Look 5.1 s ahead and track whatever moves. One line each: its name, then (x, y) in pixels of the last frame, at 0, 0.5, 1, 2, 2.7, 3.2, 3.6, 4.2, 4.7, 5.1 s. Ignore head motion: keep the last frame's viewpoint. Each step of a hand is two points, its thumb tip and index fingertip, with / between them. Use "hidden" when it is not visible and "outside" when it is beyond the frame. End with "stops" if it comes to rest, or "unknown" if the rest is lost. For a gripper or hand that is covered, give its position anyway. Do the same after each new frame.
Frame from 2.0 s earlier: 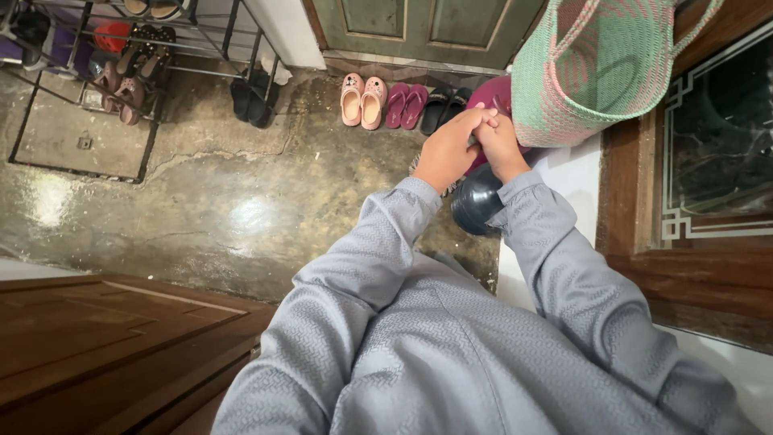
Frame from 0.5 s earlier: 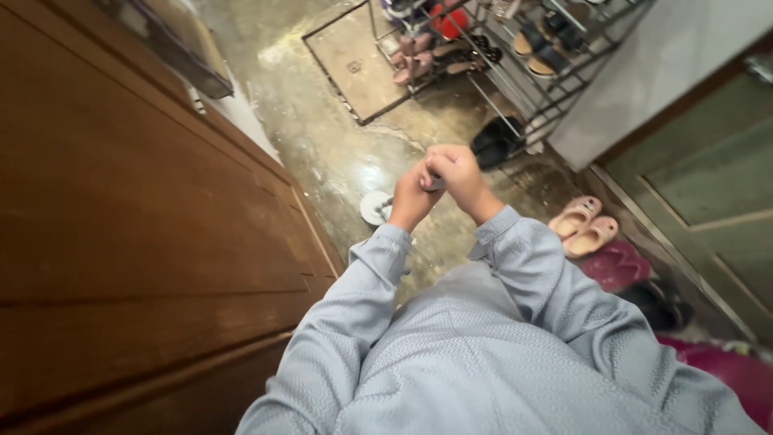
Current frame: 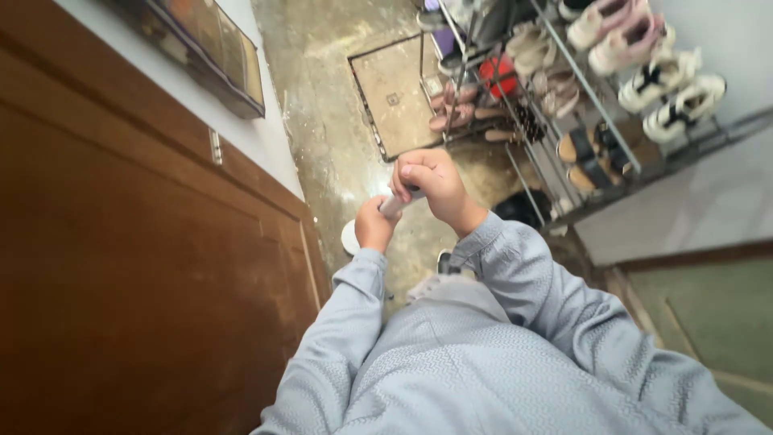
spin mop with grey handle and round white head: (389, 209) (385, 128) (340, 60) outside outside outside outside outside outside outside
left hand: (400, 213)/(390, 203) (401, 143)/(387, 142) (368, 83)/(355, 82) outside outside outside outside outside outside outside
right hand: (405, 171)/(410, 194) (375, 85)/(384, 96) (316, 8)/outside outside outside outside outside outside outside outside

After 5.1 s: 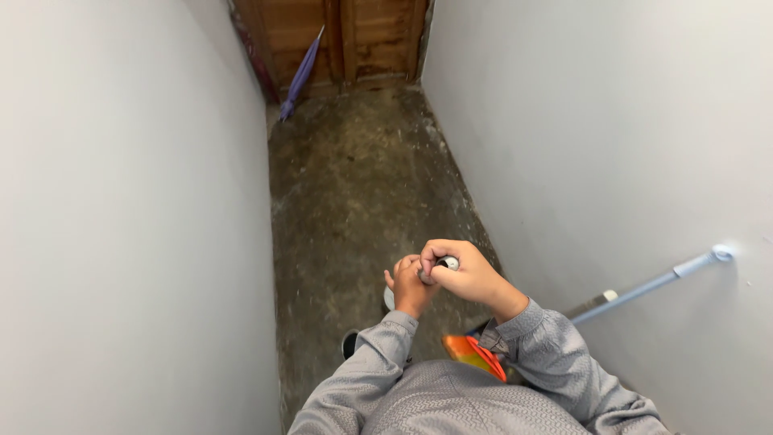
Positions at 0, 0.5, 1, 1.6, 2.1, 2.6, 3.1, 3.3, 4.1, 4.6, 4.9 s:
spin mop with grey handle and round white head: (426, 277) (379, 203) (343, 170) (356, 118) (392, 85) (404, 65) (368, 37) (358, 37) outside outside outside
left hand: (440, 280)/(432, 266) (391, 217)/(382, 207) (357, 189)/(349, 180) (369, 138)/(355, 132) (394, 105)/(389, 101) (414, 86)/(409, 80) (380, 60)/(377, 56) (366, 62)/(363, 59) (366, 20)/(358, 20) (373, 25)/(371, 25) (374, 14)/(369, 11)
right hand: (435, 272)/(430, 273) (363, 190)/(362, 192) (334, 151)/(333, 153) (362, 83)/(359, 84) (392, 61)/(390, 62) (403, 39)/(402, 39) (359, 9)/(357, 10) (350, 7)/(348, 9) outside outside outside

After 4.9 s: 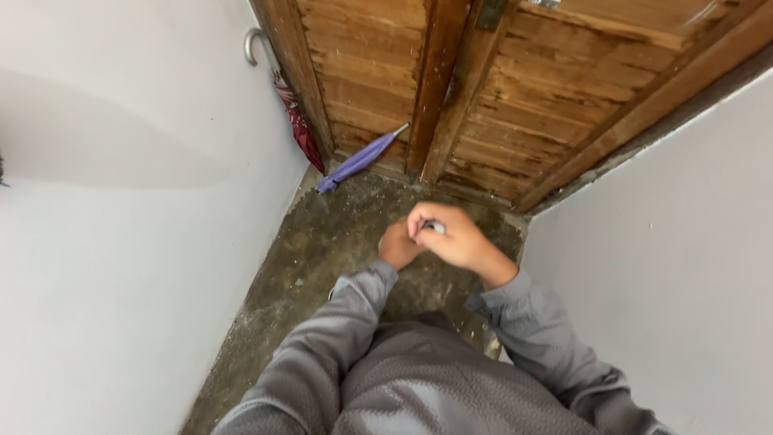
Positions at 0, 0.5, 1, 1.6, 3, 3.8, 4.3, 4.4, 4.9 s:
spin mop with grey handle and round white head: (425, 230) (390, 165) (375, 174) (376, 141) (369, 57) (323, 30) (303, 33) (298, 35) (292, 40)
folded purple umbrella: (361, 158) (361, 158) (361, 158) (361, 158) (329, 157) hidden hidden hidden hidden
left hand: (432, 243)/(429, 228) (412, 177)/(402, 158) (396, 185)/(395, 174) (397, 155)/(396, 144) (379, 77)/(367, 77) (342, 43)/(329, 26) (320, 49)/(306, 34) (315, 50)/(302, 35) (310, 49)/(295, 40)
right hand: (420, 237)/(415, 235) (387, 147)/(381, 147) (373, 160)/(368, 157) (369, 117)/(364, 112) (368, 37)/(364, 23) (318, 2)/outside (299, 9)/outside (294, 13)/outside (293, 22)/(283, 3)

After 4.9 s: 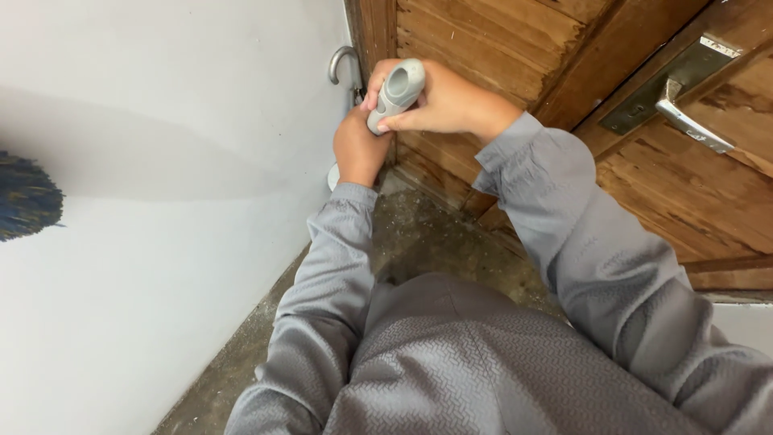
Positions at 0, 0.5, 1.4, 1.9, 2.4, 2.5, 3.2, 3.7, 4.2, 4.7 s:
spin mop with grey handle and round white head: (376, 124) (384, 140) (397, 213) (354, 226) (301, 245) (302, 247) (366, 227) (471, 206) (452, 205) (361, 203)
folded purple umbrella: hidden (350, 126) (353, 147) stops
left hand: (394, 121)/(379, 107) (400, 139)/(386, 127) (417, 221)/(416, 217) (377, 228)/(377, 224) (322, 248)/(318, 242) (324, 251)/(320, 246) (388, 230)/(382, 220) (484, 217)/(484, 204) (465, 215)/(469, 201) (381, 213)/(380, 202)
right hand: (380, 131)/(375, 107) (390, 147)/(382, 122) (384, 211)/(389, 206) (339, 224)/(333, 223) (282, 242)/(274, 239) (281, 244)/(275, 242) (360, 213)/(357, 219) (477, 197)/(467, 191) (455, 200)/(442, 193) (351, 204)/(338, 200)

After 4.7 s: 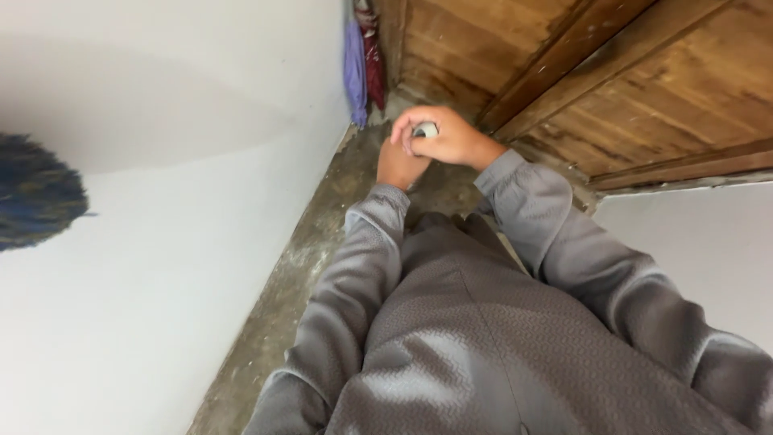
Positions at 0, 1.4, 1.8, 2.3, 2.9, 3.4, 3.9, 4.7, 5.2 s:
spin mop with grey handle and round white head: (413, 140) (462, 277) (574, 347) (596, 407) (369, 346) (266, 366) (361, 411) outside outside
left hand: (428, 148)/(425, 135) (480, 274)/(482, 261) (577, 347)/(582, 334) (595, 408)/(606, 380) (390, 333)/(389, 313) (292, 345)/(289, 340) (387, 396)/(386, 381) outside outside
right hand: (413, 144)/(397, 141) (493, 310)/(485, 312) (605, 391)/(591, 379) (607, 418)/(601, 407) (346, 376)/(341, 367) (242, 401)/(237, 406) outside outside outside

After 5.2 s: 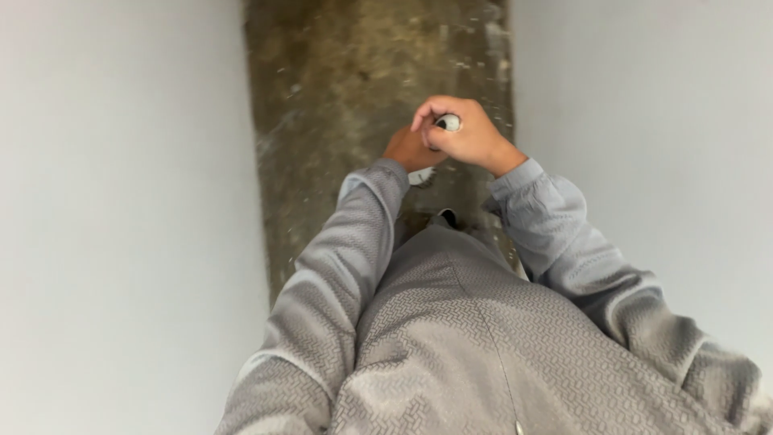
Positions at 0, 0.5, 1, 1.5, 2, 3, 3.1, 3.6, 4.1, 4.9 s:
spin mop with grey handle and round white head: (435, 140) (255, 221) (294, 232) (503, 253) (570, 293) (258, 360) (250, 367) (312, 367) (508, 396) (468, 419)
left hand: (448, 151)/(445, 134) (280, 211)/(276, 210) (319, 220)/(310, 215) (516, 254)/(512, 242) (569, 299)/(572, 283) (279, 338)/(275, 329) (271, 344)/(266, 333) (341, 345)/(331, 332) (519, 386)/(518, 373) (475, 411)/(465, 394)
right hand: (432, 133)/(419, 128) (245, 231)/(236, 235) (294, 241)/(292, 246) (530, 268)/(524, 272) (586, 317)/(578, 310) (241, 394)/(233, 397) (233, 402)/(225, 406) (307, 378)/(309, 386) (518, 428)/(516, 433) outside

